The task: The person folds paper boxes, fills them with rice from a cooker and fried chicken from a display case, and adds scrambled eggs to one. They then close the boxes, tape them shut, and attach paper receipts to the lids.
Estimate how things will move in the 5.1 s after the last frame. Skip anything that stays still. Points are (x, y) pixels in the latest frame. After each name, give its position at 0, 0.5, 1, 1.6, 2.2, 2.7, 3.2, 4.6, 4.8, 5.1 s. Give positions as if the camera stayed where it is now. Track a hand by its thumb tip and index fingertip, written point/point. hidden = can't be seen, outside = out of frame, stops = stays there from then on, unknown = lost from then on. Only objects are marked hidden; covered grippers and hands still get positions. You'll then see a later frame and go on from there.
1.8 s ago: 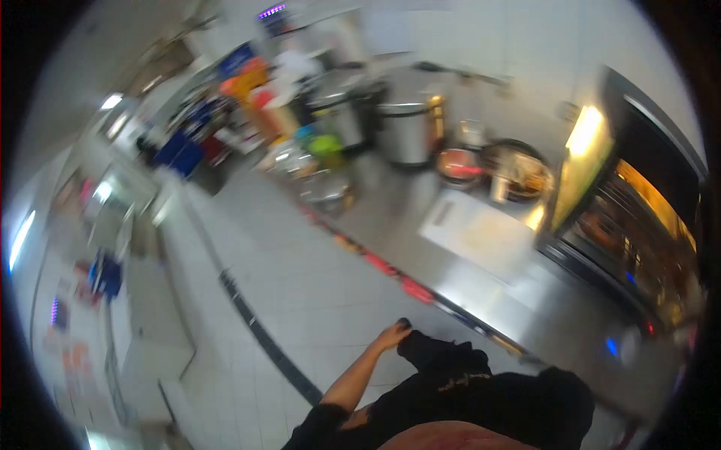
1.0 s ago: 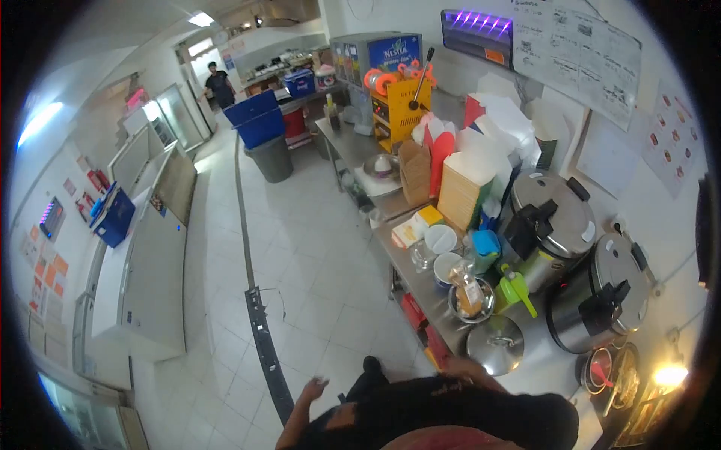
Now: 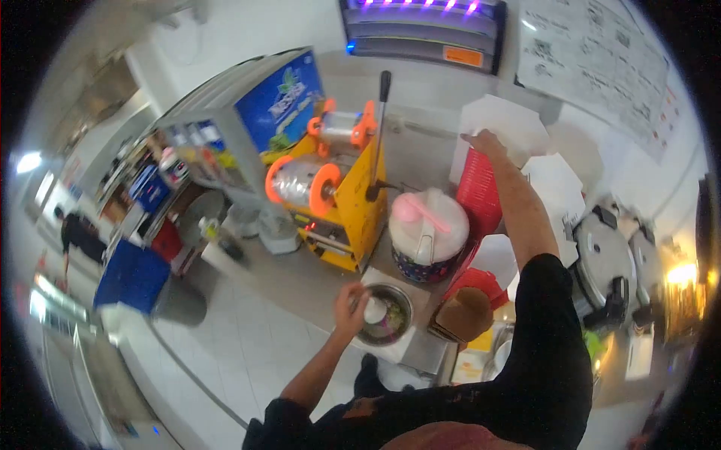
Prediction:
red and white paper box: (501, 137) (494, 130) (498, 80) outside hidden hidden (652, 375) (658, 358) stops
red and white paper box: hidden hidden hidden hidden hidden hidden (662, 386) (666, 361) stops
left hand: (366, 294)/(361, 287) (486, 171)/(473, 135) (484, 177)/(477, 143) outside unknown
right hand: (465, 137)/(477, 136) (467, 141)/(477, 140) (488, 92)/(492, 97) outside unknown

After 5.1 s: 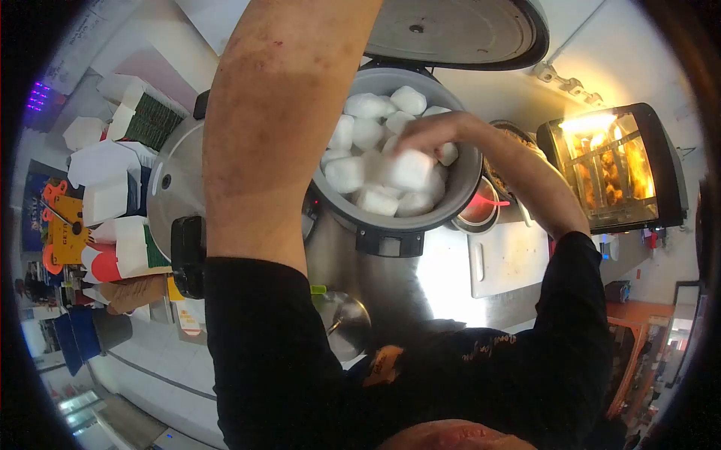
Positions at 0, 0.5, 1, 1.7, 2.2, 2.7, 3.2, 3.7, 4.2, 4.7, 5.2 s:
rice cooker lid: hidden (417, 29) (420, 153) (446, 147) stops
wrapped rice ball: hidden hidden (509, 284) (564, 256) (556, 259) stops
wrapped rice ball: (344, 173) (343, 171) (533, 296) (573, 262) (585, 251) (578, 253) stops
sliding glass display door: (648, 223) (648, 223) (648, 223) (648, 223) (648, 223) (648, 223) (648, 223) (654, 226) (645, 216) (620, 206) (620, 206)
fried chicken drumstick: hidden hidden hidden hidden hidden hidden hidden hidden hidden (617, 183) (627, 199)

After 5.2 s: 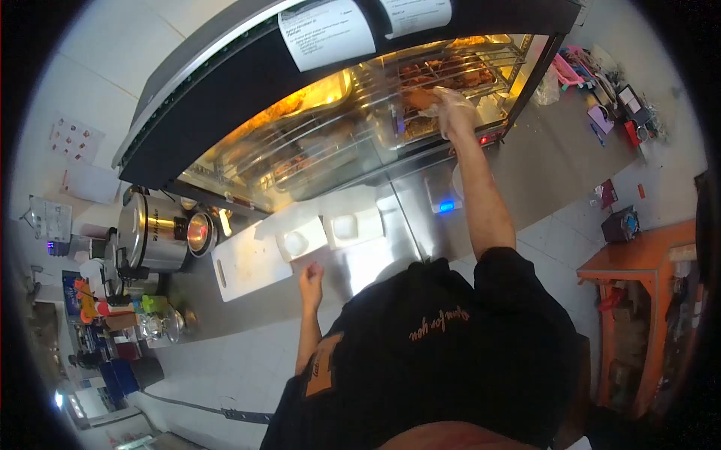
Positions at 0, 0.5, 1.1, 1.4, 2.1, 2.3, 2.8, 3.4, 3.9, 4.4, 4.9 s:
fried chicken drumstick: (420, 99) (361, 218) (372, 216) (372, 216) (372, 216) (372, 216) (372, 216) (372, 216) (372, 216) (372, 216) (376, 208)
fried chicken piece: hidden hidden hidden hidden hidden hidden hidden (482, 72) (482, 100) (324, 238) (321, 235)
left hand: (321, 269)/(314, 263) (332, 238)/(321, 233) (323, 265)/(312, 261) (312, 291)/(304, 290) (310, 280)/(304, 276) (311, 280)/(303, 276) (311, 286)/(305, 283) (311, 277)/(305, 275) (309, 281)/(304, 280) (300, 279)/(295, 277) (299, 286)/(294, 283)
right hand: (442, 93)/(441, 90) (367, 218)/(367, 215) (384, 88)/(389, 83) (383, 83)/(391, 75) (420, 89)/(421, 87) (393, 100)/(412, 97) (457, 80)/(467, 85) (476, 75)/(477, 77) (497, 98)/(492, 94) (322, 238)/(321, 235) (374, 214)/(375, 216)

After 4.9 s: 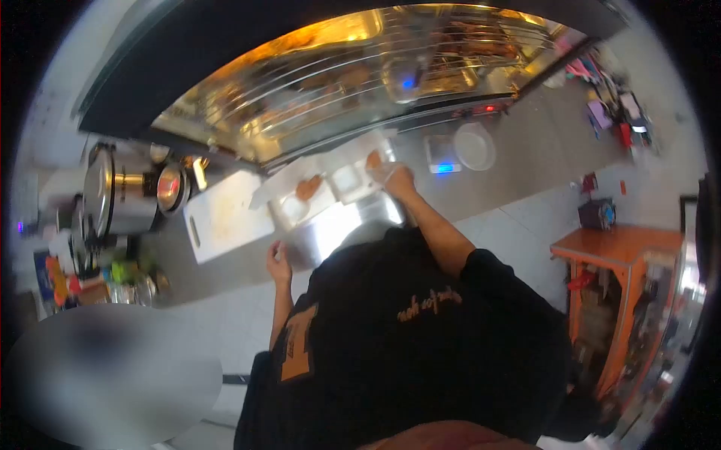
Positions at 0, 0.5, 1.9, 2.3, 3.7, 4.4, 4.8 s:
sliding glass display door: (315, 90) (315, 90) (315, 90) (315, 90) (315, 90) (398, 65) (461, 53)
fried chicken drumstick: (375, 163) (430, 64) hidden hidden hidden hidden hidden
fried chicken piece: hidden hidden (511, 93) (382, 169) (369, 173) stops
left hand: (283, 245)/(278, 241) (300, 238)/(296, 237) (288, 250)/(287, 250) (286, 250)/(285, 249) (192, 143)/(193, 143) (180, 217)/(158, 213) outside
right hand: (376, 169)/(376, 171) (427, 58)/(433, 51) (521, 106)/(518, 89) (385, 173)/(382, 158) (427, 168)/(435, 153) (497, 65)/(502, 63) (543, 73)/(547, 69)

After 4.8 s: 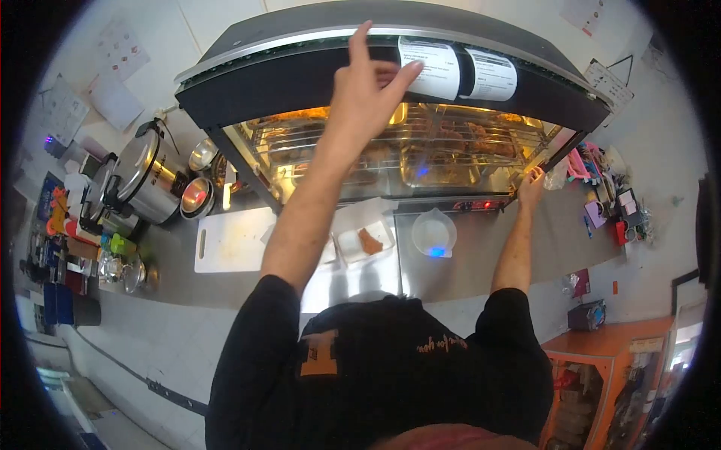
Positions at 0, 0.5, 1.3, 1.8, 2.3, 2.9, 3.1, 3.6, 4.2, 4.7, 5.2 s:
red and white paper box: (324, 250) (324, 250) (338, 278) (512, 261) (550, 213) stops
red and white paper box: (363, 238) (363, 240) (440, 314) (550, 272) (570, 217) (572, 210) stops
wrapped rice ball: (298, 254) (298, 254) (321, 288) (492, 262) (532, 219) (521, 222) stops
wrapped rice ball: (350, 242) (350, 242) (427, 309) (543, 268) (563, 218) (565, 210) stops
fried chicken piece: (315, 242) (315, 242) (346, 273) (516, 260) (554, 212) (555, 205) stops
fried chicken piece: (370, 241) (370, 241) (443, 321) (552, 279) (574, 219) (576, 212) stops
paper receipt: (429, 69) hidden hidden hidden hidden (580, 237) stops
blue pen: (586, 226) (586, 226) (586, 226) (586, 226) (586, 226) (597, 235) (587, 243) (584, 246) (579, 239) stops
left hand: (416, 71)/(367, 29) (269, 274)/(260, 279) (313, 281)/(312, 281) (502, 249)/(495, 254) (543, 208)/(536, 211) (587, 249)/(583, 238) (583, 245)/(580, 239) (585, 244)/(581, 234) stops
right hand: (531, 170)/(536, 167) (389, 230)/(393, 226) (473, 320)/(465, 323) (568, 280)/(563, 282) (583, 224)/(581, 221) (602, 236)/(599, 235) (596, 242)/(592, 240) (593, 244)/(589, 242) (614, 171)/(613, 173) (603, 157)/(603, 157) (602, 161)/(602, 160)

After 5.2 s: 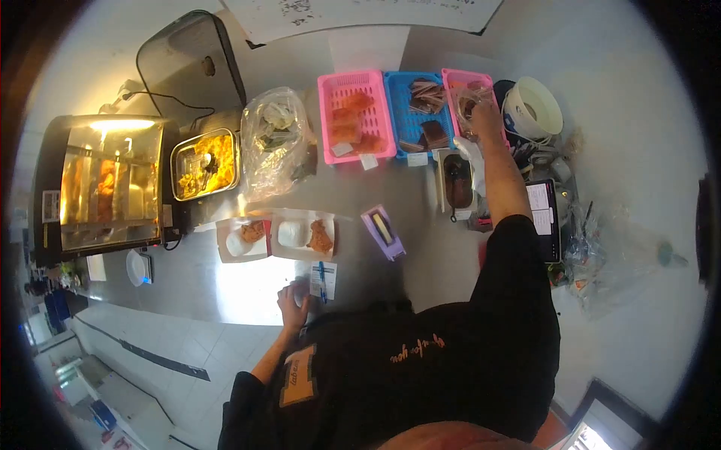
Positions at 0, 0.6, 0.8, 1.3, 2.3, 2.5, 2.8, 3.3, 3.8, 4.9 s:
red and white paper box: (304, 234) (304, 234) (304, 234) (286, 243) (312, 225) (313, 229) (322, 226) (323, 236) (326, 231) (319, 227)
fried chicken piece: (320, 236) (320, 236) (320, 236) hidden hidden hidden hidden (318, 252) hidden hidden
sauce packets: (472, 103) (449, 138) (315, 248) (262, 262) hidden hidden hidden (287, 272) hidden hidden
left hand: (307, 296)/(298, 286) (288, 303)/(280, 296) (274, 307)/(267, 301) (221, 273)/(219, 269) (293, 260)/(286, 238) (291, 262)/(277, 238) (296, 251)/(277, 231) (271, 247)/(280, 248) (292, 258)/(281, 230) (306, 272)/(300, 246)
right hand: (477, 113)/(481, 109) (454, 137)/(452, 135) (343, 230)/(342, 228) (247, 223)/(250, 207) (318, 260)/(308, 241) (311, 270)/(306, 247) (321, 251)/(336, 231) (335, 229)/(333, 228) (342, 237)/(348, 218) (398, 247)/(403, 244)

